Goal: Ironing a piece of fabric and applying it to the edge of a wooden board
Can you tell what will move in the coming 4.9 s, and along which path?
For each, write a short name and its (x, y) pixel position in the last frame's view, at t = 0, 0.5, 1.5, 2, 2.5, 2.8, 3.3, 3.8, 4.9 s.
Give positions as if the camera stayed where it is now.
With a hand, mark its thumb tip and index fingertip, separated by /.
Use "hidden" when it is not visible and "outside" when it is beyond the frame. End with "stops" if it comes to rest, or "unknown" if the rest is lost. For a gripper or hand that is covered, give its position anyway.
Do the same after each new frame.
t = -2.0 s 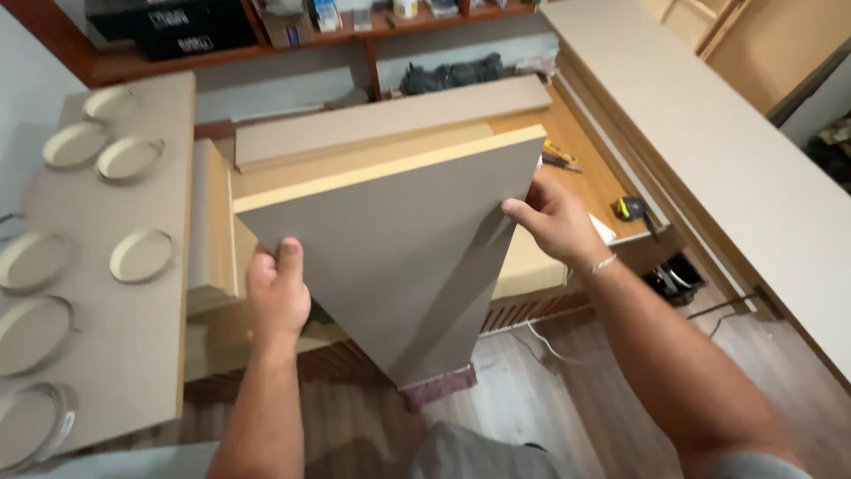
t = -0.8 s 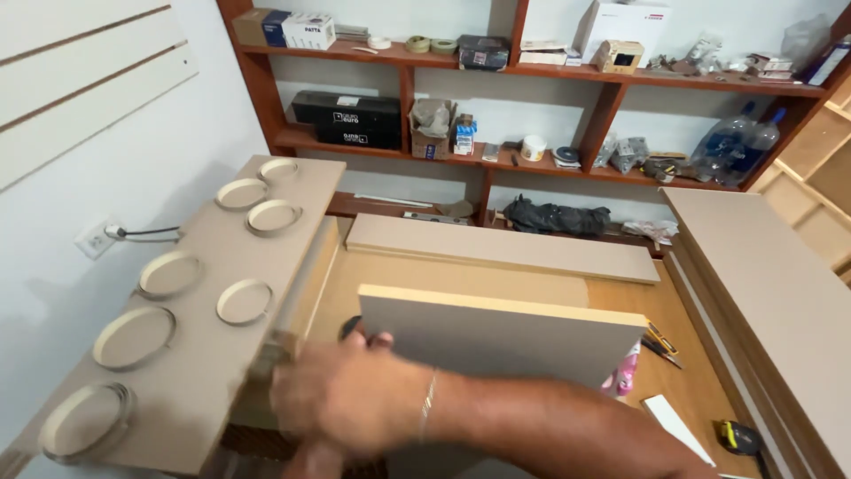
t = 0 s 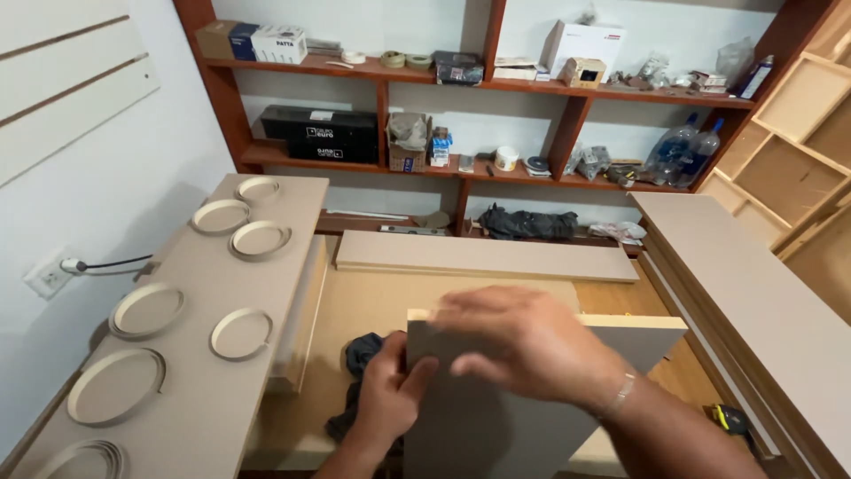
grey laminated wooden board: (519, 412) (526, 410) (523, 409) (533, 406) (600, 383) (563, 397) (551, 404) (525, 384) (573, 414)
beige edge banding strip: (241, 334) (241, 334) (241, 334) (241, 334) (241, 334) (241, 334) (241, 334) (245, 332) (425, 454)
left hand: (432, 357)/(421, 356) (413, 340)/(420, 318) (415, 334)/(410, 319) (432, 330)/(430, 312) (464, 348)/(455, 309) (441, 343)/(427, 313) (371, 338)/(378, 330) (248, 352)/(240, 333) outside
right hand: (451, 370)/(431, 321) (497, 354)/(490, 310) (494, 354)/(491, 305) (496, 357)/(494, 306) (488, 348)/(480, 312) (587, 338)/(579, 308) (643, 333)/(631, 313) (627, 333)/(637, 300) outside

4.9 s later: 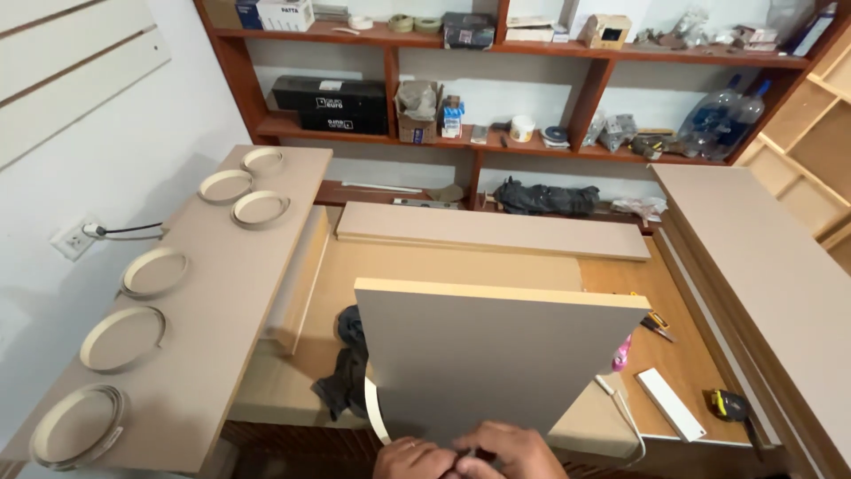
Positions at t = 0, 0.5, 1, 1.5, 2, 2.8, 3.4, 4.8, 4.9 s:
beige edge banding strip: (376, 415) (485, 384) (485, 299) (499, 302) (493, 298) (493, 300) (490, 299) (503, 294) (502, 290)
left hand: (458, 457)/(439, 473) (390, 398)/(386, 396) (364, 289)/(353, 279) (359, 301)/(375, 298) (359, 300)/(365, 291) (357, 302)/(360, 292) (356, 304)/(357, 290) (335, 308)/(342, 281) (328, 307)/(335, 295)
right hand: (461, 462)/(456, 447) (593, 378)/(596, 380) (630, 298)/(653, 319) (627, 326)/(630, 310) (635, 319)/(633, 311) (631, 328)/(634, 306) (632, 335)/(634, 303) (492, 353)/(508, 305) (493, 347)/(509, 301)

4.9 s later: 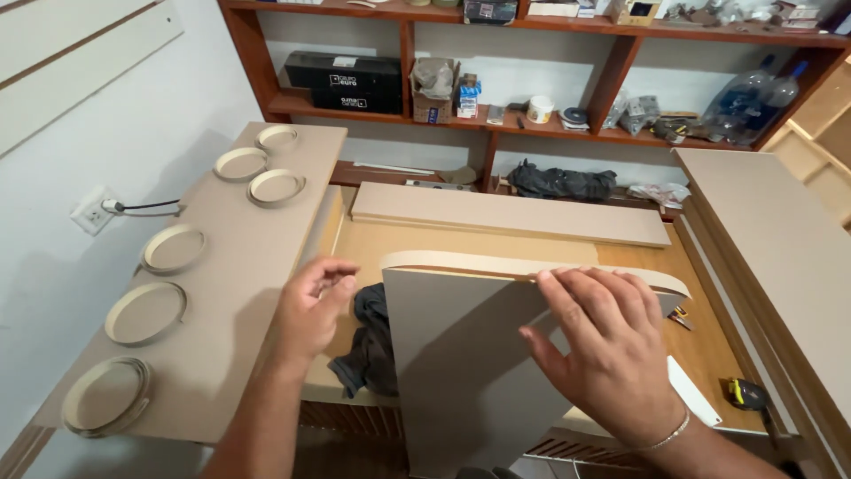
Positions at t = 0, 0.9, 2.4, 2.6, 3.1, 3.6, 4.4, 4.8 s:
dark grey cloth: (367, 346) (369, 315) (424, 139) (428, 134) (409, 192) (388, 225) (454, 180) (451, 195)
left hand: (351, 281)/(358, 270) (347, 279)/(349, 276) (382, 211)/(398, 164) (413, 259)/(398, 186) (367, 146)/(367, 135) (415, 171)/(405, 138) (430, 114)/(442, 113) (375, 147)/(367, 133)
right hand: (521, 323)/(540, 276) (567, 338)/(582, 298) (458, 15)/(447, 13) (458, 7)/(443, 5) (470, 83)/(480, 30) (481, 109)/(488, 107) (451, 140)/(477, 99) (560, 113)/(566, 119)

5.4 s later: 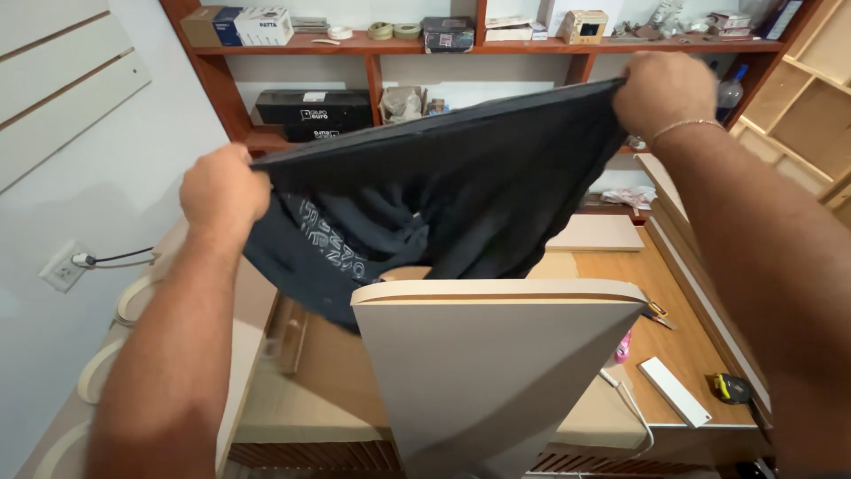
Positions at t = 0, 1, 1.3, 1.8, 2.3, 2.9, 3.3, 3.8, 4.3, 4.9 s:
dark grey cloth: (432, 193) (454, 224) (472, 207) (470, 218) (480, 216) (493, 239) (500, 244) (503, 352) (490, 332) (492, 331)
left hand: (246, 184)/(253, 181) (387, 199)/(380, 193) (361, 147)/(368, 146) (350, 158)/(354, 170) (339, 146)/(342, 163) (336, 200)/(336, 219) (344, 218)/(351, 217) (288, 354)/(326, 316) (369, 314)/(362, 307) (355, 314)/(351, 309)
right hand: (638, 90)/(631, 100) (604, 157)/(597, 156) (592, 149)/(587, 142) (633, 169)/(621, 157) (644, 159)/(618, 182) (665, 208)/(659, 216) (689, 205)/(679, 217) (718, 303)/(663, 311) (641, 316)/(641, 304) (641, 318)/(634, 306)

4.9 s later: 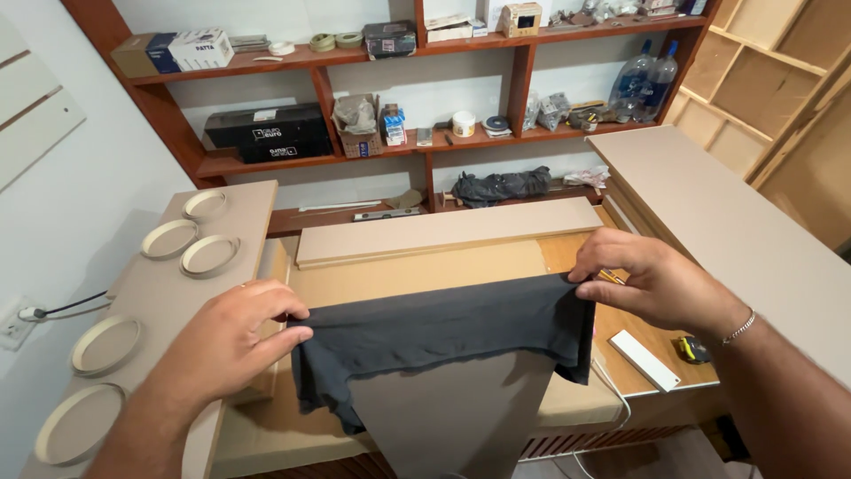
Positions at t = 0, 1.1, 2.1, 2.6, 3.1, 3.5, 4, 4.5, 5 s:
pink and white clothes iron: (584, 322) (584, 322) (584, 322) (584, 322) (588, 295) (686, 240) (654, 264) (615, 269) (589, 263)
left hand: (306, 329)/(303, 324) (553, 294)/(556, 281) (567, 292)/(571, 285) (561, 294)/(565, 279) (570, 282)/(574, 269) (564, 231)/(534, 186) (487, 214)/(500, 169) (470, 306)/(449, 307) (445, 300)/(434, 313)
right hand: (582, 294)/(575, 283) (575, 290)/(579, 277) (591, 289)/(591, 280) (620, 319)/(629, 298) (578, 311)/(588, 306) (687, 233)/(689, 220) (573, 242)/(622, 226) (549, 248)/(598, 204) (518, 226)/(580, 214)

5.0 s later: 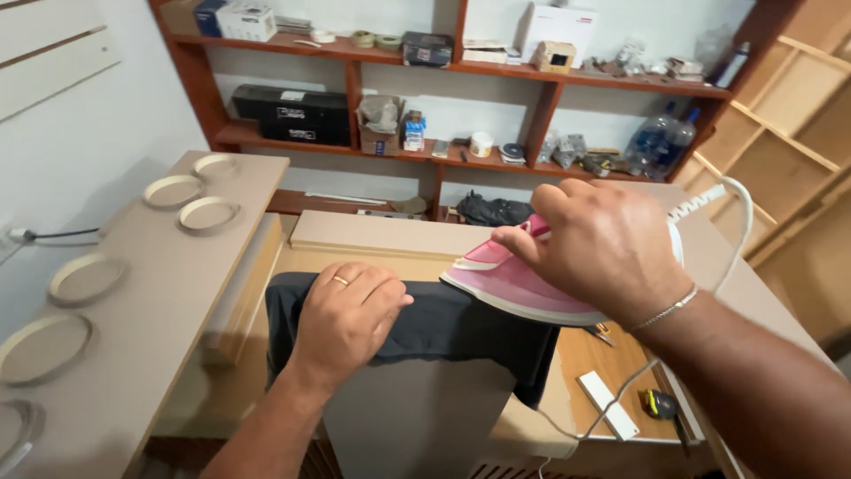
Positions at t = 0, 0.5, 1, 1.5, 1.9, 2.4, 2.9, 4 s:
pink and white clothes iron: (545, 273) (444, 258) (443, 264) (431, 277) (422, 287) (413, 292) (402, 295) (410, 297)
left hand: (410, 289)/(397, 300) (402, 295)/(395, 286) (410, 305)/(396, 283) (406, 305)/(396, 282) (403, 308)/(392, 284) (402, 310)/(393, 286) (403, 318)/(391, 284) (400, 310)/(391, 279)
right hand: (495, 235)/(556, 235) (490, 210)/(540, 234) (497, 207)/(539, 229) (502, 204)/(542, 230) (503, 206)/(540, 232) (501, 208)/(539, 232) (489, 214)/(536, 228) (496, 203)/(538, 228)

